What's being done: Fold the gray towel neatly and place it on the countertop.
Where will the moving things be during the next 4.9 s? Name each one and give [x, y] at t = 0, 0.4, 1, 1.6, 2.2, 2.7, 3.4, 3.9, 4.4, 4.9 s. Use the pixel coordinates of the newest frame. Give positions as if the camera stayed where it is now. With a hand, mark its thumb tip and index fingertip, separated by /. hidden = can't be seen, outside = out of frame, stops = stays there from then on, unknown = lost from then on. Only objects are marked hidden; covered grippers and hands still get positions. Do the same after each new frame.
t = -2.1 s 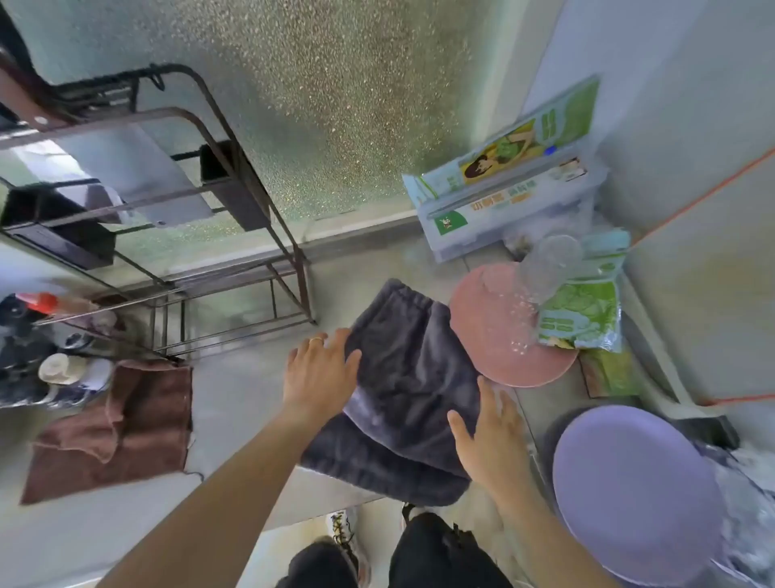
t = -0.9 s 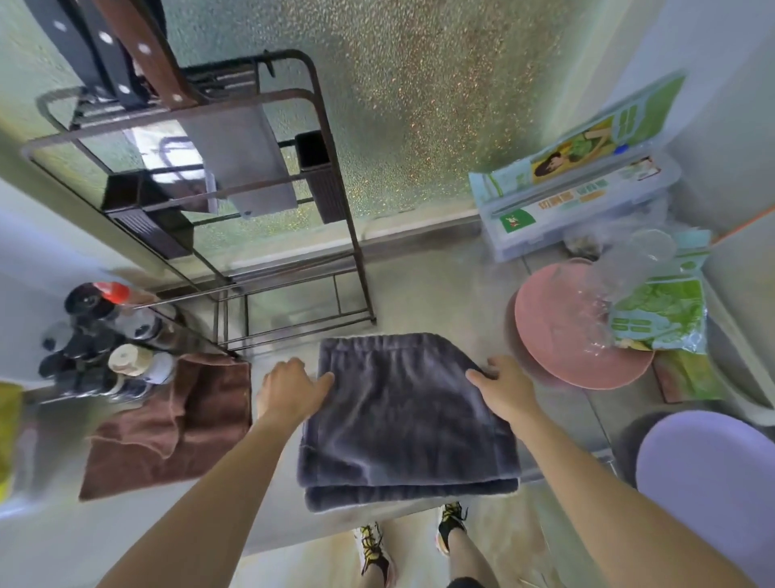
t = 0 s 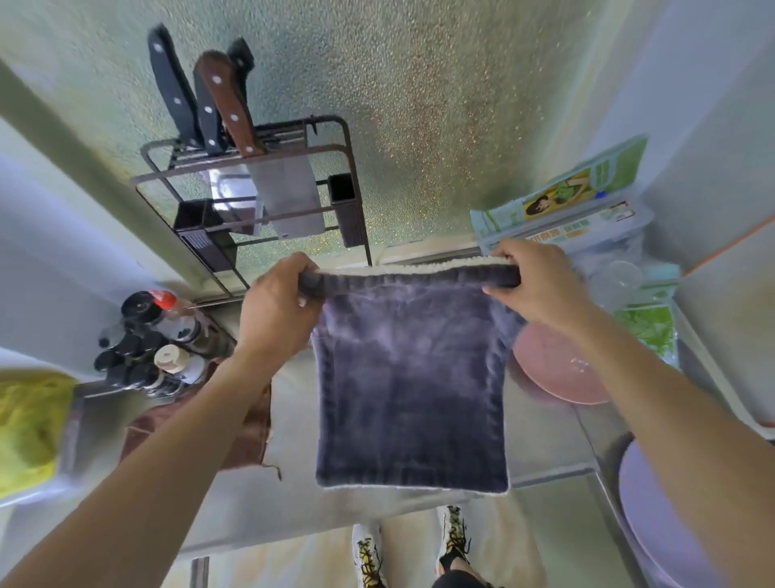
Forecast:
gray towel with white reverse side: [412, 370] [411, 391] [411, 396] [413, 410] [408, 356] [410, 435] [375, 430] [354, 440] [346, 436] [344, 436]
left hand: [313, 295]/[310, 283] [316, 407]/[334, 397] [338, 384]/[326, 376] [353, 367]/[345, 359] [285, 418]/[288, 403] [339, 479]/[329, 482] [365, 428]/[368, 415] [331, 470]/[316, 434] [318, 415]/[299, 394] [308, 373]/[303, 365]
right hand: [488, 289]/[497, 266] [481, 415]/[472, 403] [478, 391]/[490, 382] [480, 373]/[483, 363] [532, 410]/[511, 383] [491, 503]/[484, 463] [397, 437]/[399, 385] [367, 419]/[355, 400] [333, 369]/[336, 369] [354, 369]/[352, 361]

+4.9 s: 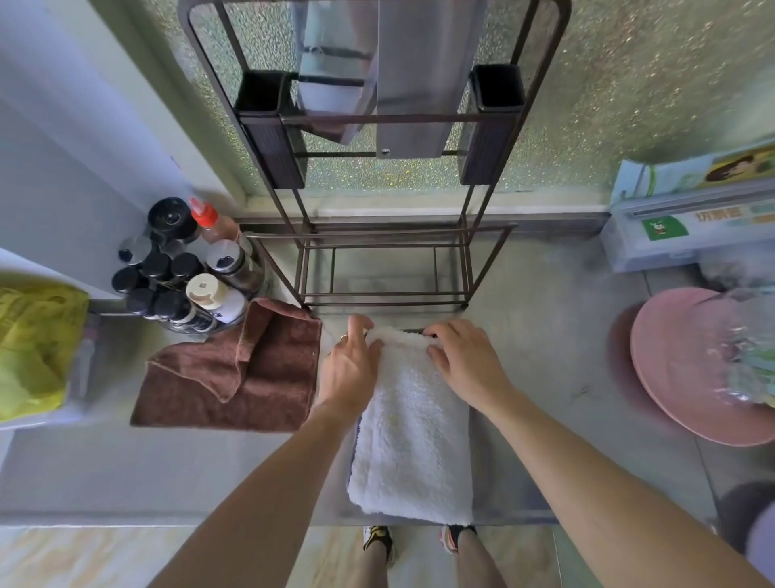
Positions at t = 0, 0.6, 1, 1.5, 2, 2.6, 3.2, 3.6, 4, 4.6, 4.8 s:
gray towel with white reverse side: [412, 427] [419, 427] [420, 424] [420, 373] [417, 363] [423, 367] [474, 365] [553, 253] [538, 257] [529, 259] [529, 259]
left hand: [376, 341]/[370, 330] [394, 412]/[402, 366] [371, 451]/[408, 430] [408, 377]/[389, 368] [403, 334]/[396, 313] [401, 337]/[355, 327] [458, 341]/[441, 351] [543, 247]/[514, 221] [522, 259]/[531, 230] [544, 249]/[530, 218] [555, 279]/[545, 244]
right hand: [433, 347]/[430, 335] [441, 429]/[436, 383] [483, 493]/[453, 466] [466, 357]/[469, 375] [439, 343]/[449, 327] [464, 342]/[492, 325] [519, 347]/[511, 357] [594, 240]/[584, 247] [575, 237]/[584, 219] [572, 259]/[579, 225] [588, 291]/[593, 257]

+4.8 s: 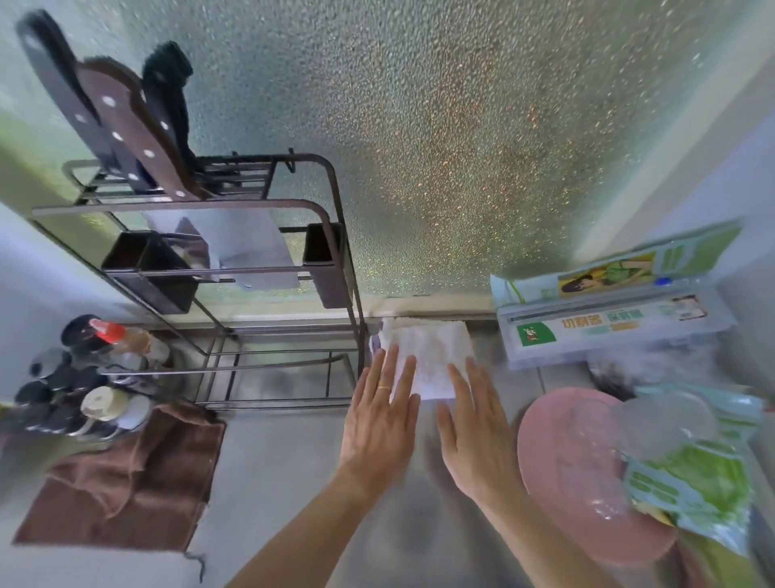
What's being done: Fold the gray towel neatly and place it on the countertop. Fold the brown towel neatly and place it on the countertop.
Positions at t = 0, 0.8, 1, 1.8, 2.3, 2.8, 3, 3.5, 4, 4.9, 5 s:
brown towel: [127, 487] [127, 487] [126, 495] [85, 562] [255, 573] [335, 526] [338, 557] [355, 548] [363, 528] [352, 538] [353, 537]
left hand: [411, 394]/[408, 358] [112, 515]/[100, 503] [78, 516]/[83, 511] outside [132, 536]/[131, 559] [162, 527]/[169, 528] outside [255, 530]/[254, 532] [278, 497]/[265, 484] outside outside
right hand: [443, 405]/[453, 369] [150, 476]/[154, 430] [171, 449]/[166, 409] [162, 534]/[123, 553] outside/[297, 552] [446, 586]/[460, 577] outside [442, 559]/[449, 556] [446, 503]/[455, 476] outside outside

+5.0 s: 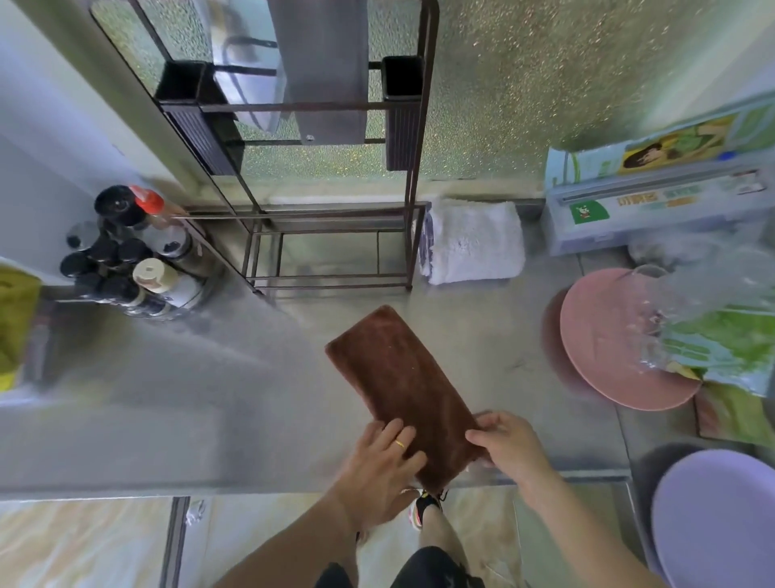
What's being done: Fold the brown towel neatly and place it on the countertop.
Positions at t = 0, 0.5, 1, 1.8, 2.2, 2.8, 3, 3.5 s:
brown towel: [407, 395] [385, 363] [385, 354] [395, 355] [497, 261] [479, 225] stops
left hand: [413, 497]/[410, 464] [360, 387]/[363, 386] [344, 346]/[330, 339] [372, 357]/[367, 358] [467, 271]/[465, 239] [457, 228]/[456, 205] [467, 233]/[465, 196] [458, 249]/[461, 204]
right hand: [467, 438]/[475, 433] [433, 383]/[430, 359] [389, 315]/[399, 302] [420, 348]/[422, 348] [525, 260]/[528, 258] [510, 220]/[519, 202] [486, 226]/[485, 200] [480, 233]/[479, 211]

